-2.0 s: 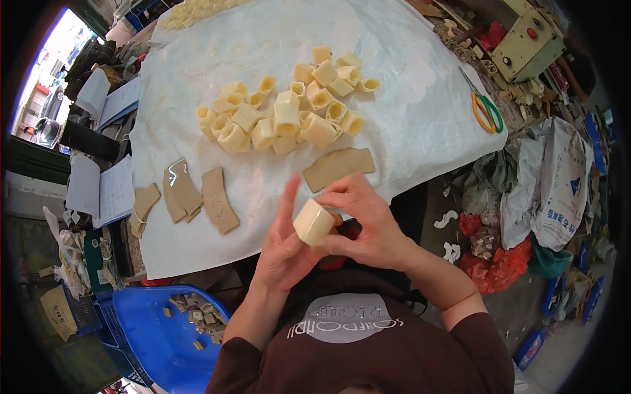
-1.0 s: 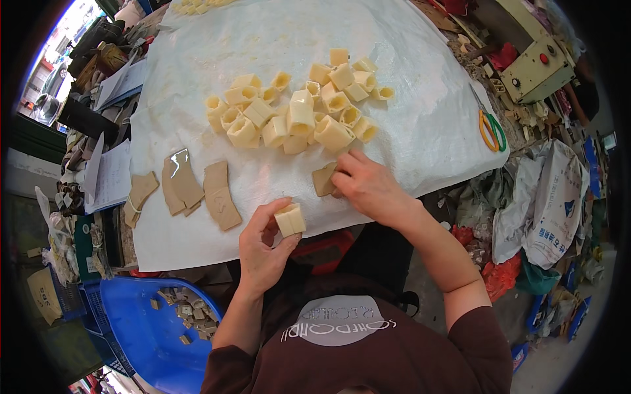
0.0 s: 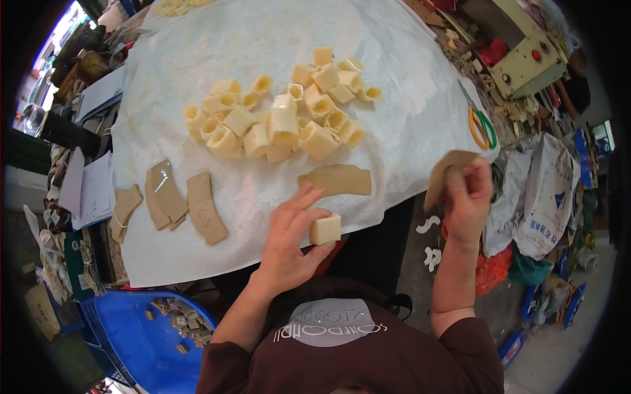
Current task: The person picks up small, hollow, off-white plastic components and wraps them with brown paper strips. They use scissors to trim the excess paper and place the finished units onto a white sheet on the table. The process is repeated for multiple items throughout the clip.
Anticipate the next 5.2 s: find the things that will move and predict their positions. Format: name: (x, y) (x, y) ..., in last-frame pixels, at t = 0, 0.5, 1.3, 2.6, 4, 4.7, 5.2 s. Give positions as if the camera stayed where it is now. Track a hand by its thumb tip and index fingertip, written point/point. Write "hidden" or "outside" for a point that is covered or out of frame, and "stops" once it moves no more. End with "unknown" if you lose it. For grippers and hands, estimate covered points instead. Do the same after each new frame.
hollow off-white plastic block: (325, 230) (301, 256) (310, 260) (315, 240) (328, 249) (324, 254) (325, 240)
curved brown wrapping strip: (446, 175) (330, 260) (339, 251) (343, 234) (371, 228) (353, 238) (354, 239)
left hand: (326, 242)/(329, 217) (311, 274)/(311, 239) (316, 274)/(320, 240) (330, 259)/(327, 222) (334, 266)/(324, 249) (334, 278)/(326, 257) (342, 255)/(320, 230)
right hand: (447, 177)/(451, 169) (329, 261)/(334, 255) (334, 258)/(339, 253) (335, 256)/(336, 230) (349, 246)/(343, 236) (340, 246)/(343, 241) (357, 238)/(359, 234)

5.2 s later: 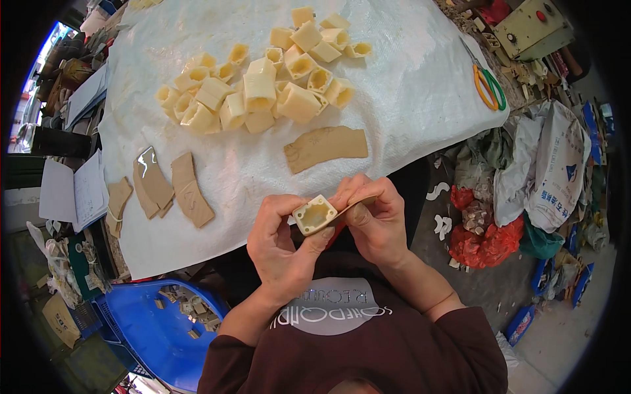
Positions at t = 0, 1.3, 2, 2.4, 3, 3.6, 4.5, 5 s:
hollow off-white plastic block: (314, 215) (326, 224) (326, 222) (314, 218) (284, 218) (270, 220) (265, 200) (273, 201)
curved brown wrapping strip: (341, 214) (336, 218) (335, 216) (319, 217) (286, 218) (272, 220) (268, 200) (277, 202)
scissors with orange and green handles: (483, 79) (483, 79) (483, 79) (483, 79) (485, 77) (493, 79) (356, 250) (348, 250)
left hand: (334, 232)/(308, 204) (346, 240)/(326, 198) (352, 239)/(326, 189) (326, 243)/(314, 189) (278, 252)/(285, 182) (258, 248)/(281, 174) (257, 229)/(270, 157) (265, 233)/(278, 161)
right hand: (349, 212)/(353, 206) (344, 235)/(352, 221) (336, 243)/(354, 225) (340, 239)/(347, 215) (487, 95)/(491, 88) (500, 84)/(506, 68) (355, 288)/(345, 228) (344, 288)/(337, 226)

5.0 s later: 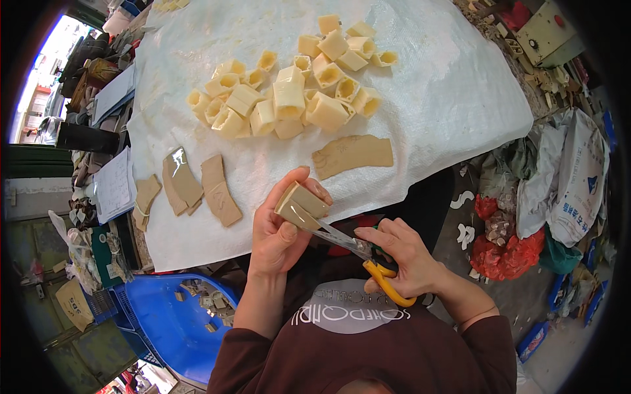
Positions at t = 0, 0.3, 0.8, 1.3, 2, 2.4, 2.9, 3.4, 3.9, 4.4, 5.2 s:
hollow off-white plastic block: (300, 206) (304, 207) (305, 207) (305, 207) (308, 209) (316, 214) (336, 218) (341, 210) (350, 219) (350, 215) (344, 203)
curved brown wrapping strip: (304, 207) (310, 207) (311, 206) (311, 206) (315, 208) (320, 215) (340, 218) (345, 211) (352, 219) (351, 215) (345, 204)
scissors with orange and green handles: (369, 256) (365, 252) (362, 252) (363, 251) (367, 252) (379, 255) (506, 105) (508, 95) stops
left hand: (291, 236)/(306, 167) (296, 236)/(308, 169) (303, 236)/(307, 168) (304, 234)/(308, 168) (307, 237)/(312, 171) (317, 243)/(321, 184) (350, 247)/(332, 194) (358, 230)/(337, 190) (370, 246)/(340, 202) (369, 231)/(335, 203) (358, 208)/(337, 198)
right hand: (363, 292)/(360, 232) (357, 288)/(357, 230) (350, 286)/(358, 227) (350, 286)/(360, 232) (352, 284)/(364, 231) (364, 288)/(368, 238) (507, 117)/(515, 100) (357, 225)/(369, 212) (374, 216)/(359, 185) (378, 194)/(356, 167) (354, 212)/(344, 189)

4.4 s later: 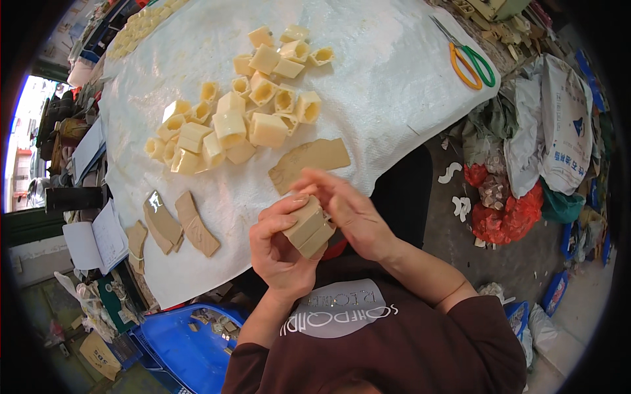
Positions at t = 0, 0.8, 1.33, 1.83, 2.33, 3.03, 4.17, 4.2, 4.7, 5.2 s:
hollow off-white plastic block: (309, 227) (304, 215) (287, 207) (300, 218) (312, 225) (301, 227) (308, 233) (308, 234) (309, 231) (301, 214)
curved brown wrapping strip: (310, 227) (305, 215) (287, 207) (299, 218) (315, 238) (300, 218) (310, 242) (310, 242) (308, 224) (301, 214)
left hand: (332, 238)/(288, 219) (322, 215)/(292, 213) (300, 226)/(270, 193) (305, 246)/(289, 196) (308, 259)/(299, 176) (302, 240)/(315, 199) (279, 218)/(308, 186) (280, 218)/(308, 187) (303, 235)/(310, 187) (289, 215)/(274, 174)
right hand: (331, 201)/(308, 176) (316, 222)/(303, 201) (322, 229)/(311, 180) (321, 230)/(304, 197) (316, 245)/(297, 212) (315, 228)/(293, 207) (307, 249)/(304, 219) (306, 248)/(304, 222) (321, 239)/(306, 215) (311, 231)/(294, 202)

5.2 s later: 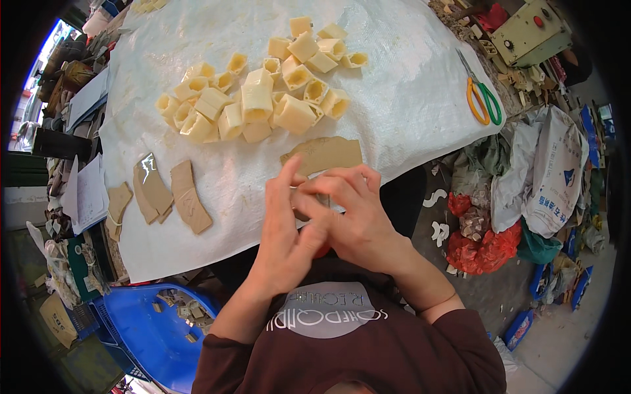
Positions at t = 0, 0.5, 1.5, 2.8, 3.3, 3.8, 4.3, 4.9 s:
hollow off-white plastic block: (311, 204) (315, 194) (314, 197) (335, 238) (333, 223) (333, 234) (325, 218) (310, 227)
curved brown wrapping strip: (311, 204) (315, 184) (313, 187) (336, 235) (330, 215) (334, 230) (323, 209) (310, 219)
left hand: (303, 203)/(289, 160) (311, 208)/(314, 172) (299, 203)/(313, 178) (326, 220)/(342, 213) (320, 216)/(336, 210) (318, 215)/(333, 202) (310, 216)/(326, 193) (289, 207)/(313, 197)
right hand: (315, 224)/(307, 191) (334, 206)/(325, 185) (322, 215)/(320, 189) (328, 213)/(320, 225) (340, 207)/(309, 208) (334, 216)/(307, 214) (338, 206)/(303, 198) (325, 213)/(291, 203)

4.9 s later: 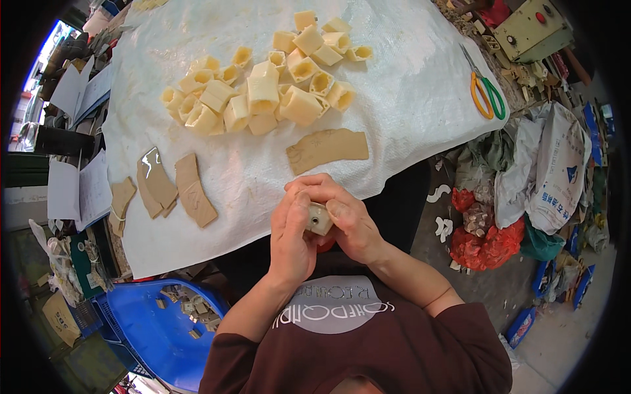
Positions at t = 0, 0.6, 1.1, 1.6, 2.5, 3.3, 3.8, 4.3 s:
hollow off-white plastic block: (317, 219) (300, 210) (185, 312) hidden hidden hidden hidden hidden
curved brown wrapping strip: (317, 210) (298, 201) (185, 312) hidden hidden hidden hidden hidden
curved brown wrapping strip: (327, 148) (327, 148) (309, 153) (316, 145) (352, 127) (325, 213) stops
hollow off-white plastic block: (301, 105) (301, 105) (301, 105) (301, 105) (302, 106) (289, 210) (290, 218) (295, 220)
left hand: (296, 198)/(320, 188) (277, 206)/(298, 188) (188, 305)/(183, 304) (190, 258)/(180, 249) (308, 121)/(302, 88) (299, 224)/(294, 189) (310, 237)/(298, 195) (306, 234)/(304, 198)
right hand: (332, 204)/(298, 195) (310, 199)/(286, 191) (324, 169)/(319, 153) (328, 155)/(324, 149) (357, 112)/(343, 103) (323, 219)/(327, 207) stops

